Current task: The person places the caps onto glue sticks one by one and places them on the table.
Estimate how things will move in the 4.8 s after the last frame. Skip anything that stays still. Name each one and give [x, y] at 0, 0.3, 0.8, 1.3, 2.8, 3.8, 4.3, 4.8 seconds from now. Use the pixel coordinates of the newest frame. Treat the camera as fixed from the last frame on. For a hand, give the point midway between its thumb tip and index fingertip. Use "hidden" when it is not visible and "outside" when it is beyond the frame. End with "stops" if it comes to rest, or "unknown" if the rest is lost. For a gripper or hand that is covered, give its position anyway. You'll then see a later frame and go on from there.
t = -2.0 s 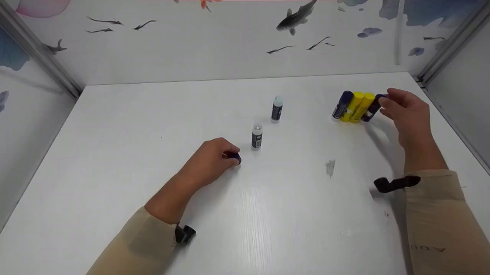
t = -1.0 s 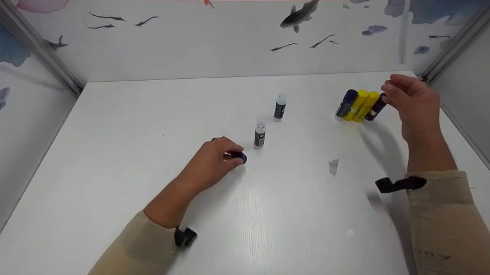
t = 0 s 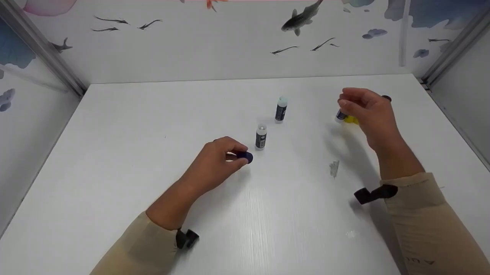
dark blue glue stick cap: [247, 157] [247, 156] [248, 155] [250, 156] [255, 156] stops
dark-labeled glue stick with white tip: [261, 137] [261, 137] [261, 137] [261, 137] [261, 136] [264, 136] [277, 136] [281, 138]
left hand: [251, 159] [251, 158] [252, 157] [253, 158] [258, 158] stops
right hand: [343, 98] [326, 104] [301, 114] [281, 125] [263, 135] [266, 137] [279, 137] [283, 138]

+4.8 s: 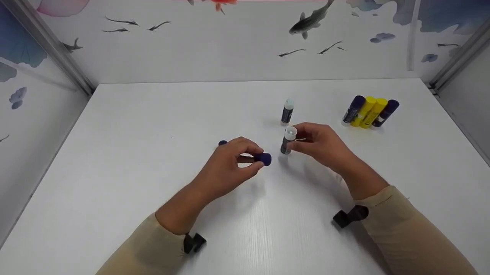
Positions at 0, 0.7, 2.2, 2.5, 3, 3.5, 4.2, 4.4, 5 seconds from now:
dark blue glue stick cap: [264, 159] [262, 156] [264, 150] [265, 150] [268, 155] [270, 157] [272, 162] [273, 162] [276, 165]
dark-labeled glue stick with white tip: [288, 141] [292, 142] [298, 150] [297, 151] [295, 155] [292, 159] [291, 164] stops
left hand: [267, 162] [265, 159] [266, 153] [267, 154] [269, 158] [272, 160] [275, 164] [276, 165] [277, 168]
right hand: [289, 141] [292, 141] [293, 150] [291, 154] [290, 160] [288, 166] [286, 171] stops

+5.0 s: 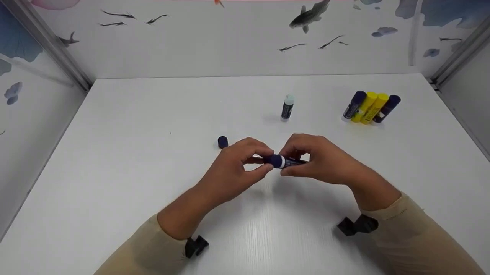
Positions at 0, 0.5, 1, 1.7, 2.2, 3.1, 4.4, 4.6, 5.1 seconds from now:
dark blue glue stick cap: [276, 161] [277, 162] [277, 163] [280, 163] [285, 158] [286, 148] [329, 104] [342, 94] [382, 73]
dark-labeled glue stick with white tip: [292, 162] [293, 163] [292, 164] [295, 164] [300, 159] [303, 153] [334, 123] [345, 115] [376, 97]
left hand: [277, 164] [279, 165] [279, 166] [281, 166] [286, 162] [274, 145] [249, 129] [247, 129] [242, 129]
right hand: [285, 169] [284, 171] [283, 172] [284, 172] [289, 168] [295, 158] [331, 120] [341, 109] [376, 87]

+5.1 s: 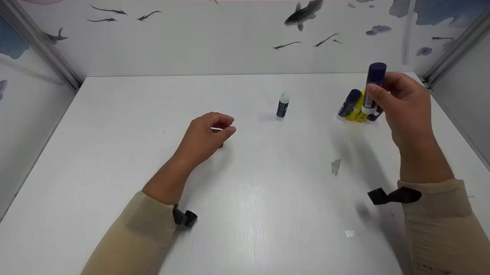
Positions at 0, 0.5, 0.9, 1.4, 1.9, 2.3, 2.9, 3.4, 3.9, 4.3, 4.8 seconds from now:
dark blue glue stick cap: [377, 72] [410, 63] [424, 66] [422, 76] [415, 87] [409, 93] [403, 98] [399, 100] stops
dark-labeled glue stick with white tip: [371, 95] [399, 88] [409, 89] [407, 96] [402, 106] [396, 109] [390, 111] [387, 112] stops
left hand: [238, 128] [233, 127] [231, 128] [229, 129] [226, 134] [225, 136] [225, 138] stops
right hand: [371, 86] [402, 73] [413, 75] [412, 82] [406, 92] [400, 98] [393, 103] stops

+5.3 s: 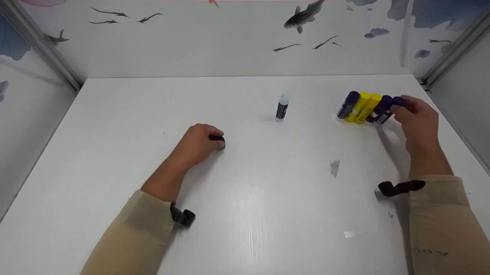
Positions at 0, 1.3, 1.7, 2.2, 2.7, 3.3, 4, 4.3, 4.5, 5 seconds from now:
dark blue glue stick cap: [220, 141] [233, 140] [236, 140] [238, 141] [240, 142] [243, 142] [247, 142] [248, 143] [250, 143] [253, 145]
left hand: [227, 142] [240, 141] [243, 142] [245, 143] [248, 143] [250, 144] [253, 144] [254, 145] [256, 145] [259, 147]
right hand: [395, 101] [410, 89] [408, 85] [400, 85] [393, 86] [373, 88] [350, 91] [340, 93] [334, 94] [318, 97]

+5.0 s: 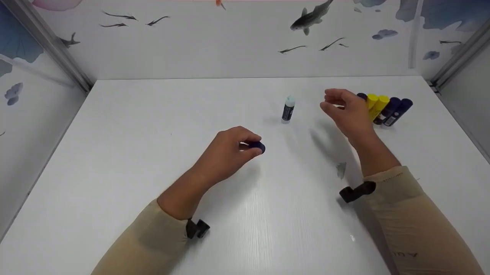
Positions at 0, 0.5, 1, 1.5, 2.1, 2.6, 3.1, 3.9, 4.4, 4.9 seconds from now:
dark blue glue stick cap: [259, 147] [261, 148] [263, 150] [267, 152] [266, 156] [269, 158] [271, 160] stops
left hand: [265, 149] [266, 150] [269, 152] [273, 154] [274, 159] [275, 161] [276, 163] stops
right hand: [325, 99] [311, 102] [302, 104] [297, 107] [293, 108] [290, 107] stops

